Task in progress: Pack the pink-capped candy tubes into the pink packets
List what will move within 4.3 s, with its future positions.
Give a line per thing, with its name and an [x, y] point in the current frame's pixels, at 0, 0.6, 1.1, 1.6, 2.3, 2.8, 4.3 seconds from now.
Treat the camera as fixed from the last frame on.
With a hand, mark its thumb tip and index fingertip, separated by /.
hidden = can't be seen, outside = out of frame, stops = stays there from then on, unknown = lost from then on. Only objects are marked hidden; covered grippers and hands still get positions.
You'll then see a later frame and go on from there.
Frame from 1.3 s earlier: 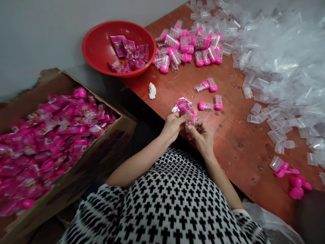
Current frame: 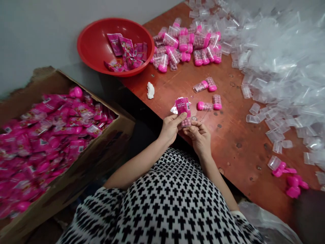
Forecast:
pink-capped candy tube: [205, 106] [205, 106] [205, 106] [205, 106] [204, 106] [190, 119] [189, 116]
pink foil packet: [183, 108] [77, 96] hidden hidden hidden hidden hidden
pink foil packet: [174, 109] [174, 109] [183, 105] [181, 117] [176, 118] [175, 108] [185, 101]
left hand: [189, 114]/[187, 120] [116, 95]/[125, 87] [182, 108]/[184, 105] unknown
right hand: [190, 126]/[191, 123] [197, 119]/[196, 120] [196, 114]/[196, 115] [185, 115]/[188, 110] [206, 110]/[206, 107] [192, 122]/[192, 124] [187, 122]/[184, 125]

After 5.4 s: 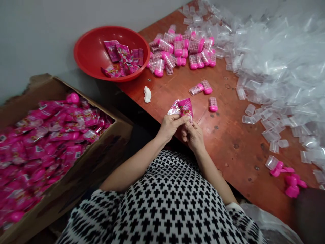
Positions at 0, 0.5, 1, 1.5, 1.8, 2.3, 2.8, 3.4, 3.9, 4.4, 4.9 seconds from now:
pink-capped candy tube: [213, 104] [213, 104] [213, 104] [213, 104] [213, 104] [213, 104] [203, 115] [186, 122] [187, 120] [188, 122] hidden
pink foil packet: [175, 108] [175, 108] [175, 108] [180, 108] [181, 112] [181, 115] [174, 111] [179, 109] [183, 105] [186, 110] [181, 113]
left hand: [191, 117]/[189, 123] [189, 122]/[183, 130] [158, 107]/[156, 98] [178, 111]/[181, 108] [181, 114]/[180, 108] [184, 116]/[181, 117] [176, 105]/[175, 109] [184, 108]/[183, 112] [189, 112]/[185, 119] [192, 118]/[188, 126] [188, 121]/[187, 126]
right hand: [186, 122]/[186, 128] [186, 123]/[187, 126] [190, 119]/[189, 123] [187, 110]/[189, 111] [185, 108]/[189, 105] [210, 106]/[203, 100] [203, 119]/[204, 119] [185, 127]/[187, 127] [186, 124]/[187, 125] [186, 123]/[190, 125] [187, 122]/[191, 122]

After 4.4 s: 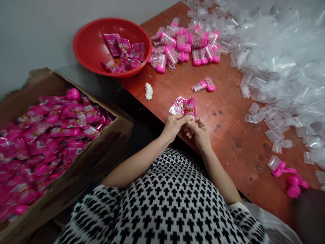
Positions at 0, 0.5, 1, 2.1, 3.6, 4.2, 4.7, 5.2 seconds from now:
pink-capped candy tube: [210, 84] [210, 84] [210, 84] [210, 84] [210, 84] [209, 87] [196, 110] [193, 112]
pink foil packet: [177, 106] [177, 106] [177, 106] [177, 106] [179, 109] [175, 108] [166, 102] [171, 104]
left hand: [194, 116]/[190, 125] [190, 120]/[189, 124] [171, 108]/[170, 100] [181, 108]/[184, 107] unknown
right hand: [188, 122]/[192, 123] [190, 120]/[193, 121] [193, 115]/[194, 118] [188, 111]/[190, 116] [183, 106]/[188, 101] [212, 85]/[205, 81] [197, 114]/[200, 117] unknown

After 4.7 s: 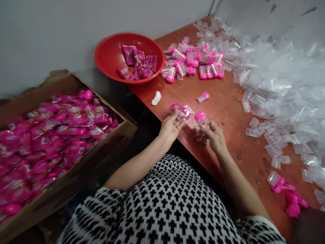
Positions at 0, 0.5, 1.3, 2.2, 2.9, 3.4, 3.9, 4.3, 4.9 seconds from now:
pink-capped candy tube: [202, 120] [199, 122] [194, 126] hidden hidden hidden hidden hidden hidden
pink-capped candy tube: [203, 98] [203, 98] [203, 98] [203, 98] [203, 98] [203, 98] [203, 98] [203, 98] [197, 110]
pink foil packet: [177, 111] [183, 112] [192, 111] [185, 117] hidden hidden hidden hidden hidden
pink foil packet: hidden hidden [186, 114] [186, 114] [186, 114] [189, 115] [187, 116] [187, 115] [172, 112]
left hand: [178, 109]/[178, 111] [187, 111]/[186, 117] [199, 120]/[193, 124] [195, 127]/[192, 130] [185, 116]/[186, 110] [185, 116]/[188, 110] [184, 115]/[183, 110] [186, 120]/[183, 122] [175, 109]/[174, 113]

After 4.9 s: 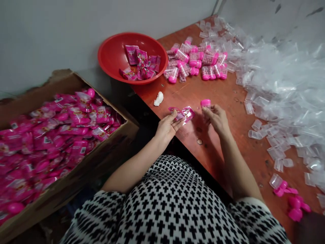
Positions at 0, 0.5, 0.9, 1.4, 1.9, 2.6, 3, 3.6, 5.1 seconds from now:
pink-capped candy tube: [200, 111] [192, 126] [193, 125] [195, 125] [193, 128] [196, 133] [191, 129] hidden hidden
pink foil packet: [176, 115] [189, 117] [198, 117] [201, 115] [200, 116] [207, 129] [196, 114] [197, 120] hidden
pink foil packet: hidden hidden hidden hidden hidden [182, 117] [182, 117] [182, 117] [191, 112]
left hand: [177, 110]/[177, 114] [187, 112]/[186, 118] [194, 117]/[190, 119] [198, 119]/[194, 123] [199, 121]/[195, 125] [200, 132]/[193, 139] [193, 115]/[193, 121] [199, 125]/[195, 129] [189, 115]/[187, 108]

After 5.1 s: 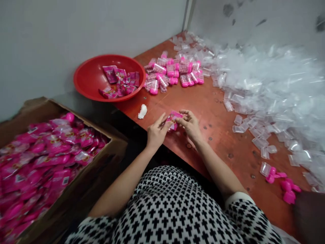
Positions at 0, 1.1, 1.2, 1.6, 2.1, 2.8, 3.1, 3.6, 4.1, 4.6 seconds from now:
pink foil packet: [174, 119] [165, 120] [163, 120] [164, 116] [162, 111] [134, 120] [129, 122] [121, 131] [121, 133] [122, 135]
bunch of pink-capped candy tubes: [191, 77] [191, 77] [187, 77] [188, 97] [195, 104] [191, 103] stops
left hand: [172, 123]/[170, 116] [164, 122]/[163, 130] [163, 122]/[163, 129] [164, 120]/[164, 124] [163, 117]/[162, 119] [137, 120]/[140, 123] [132, 123]/[134, 125] [122, 130]/[125, 132] [123, 134]/[127, 136] [125, 136]/[128, 138]
right hand: [175, 118]/[180, 112] [178, 57]/[183, 52] [175, 58]/[180, 55] [180, 83]/[181, 79] [214, 91]/[212, 90] [150, 136]/[144, 125] [153, 129]/[149, 120] [146, 111]/[148, 111] [134, 88]/[133, 88] [158, 88]/[158, 89]

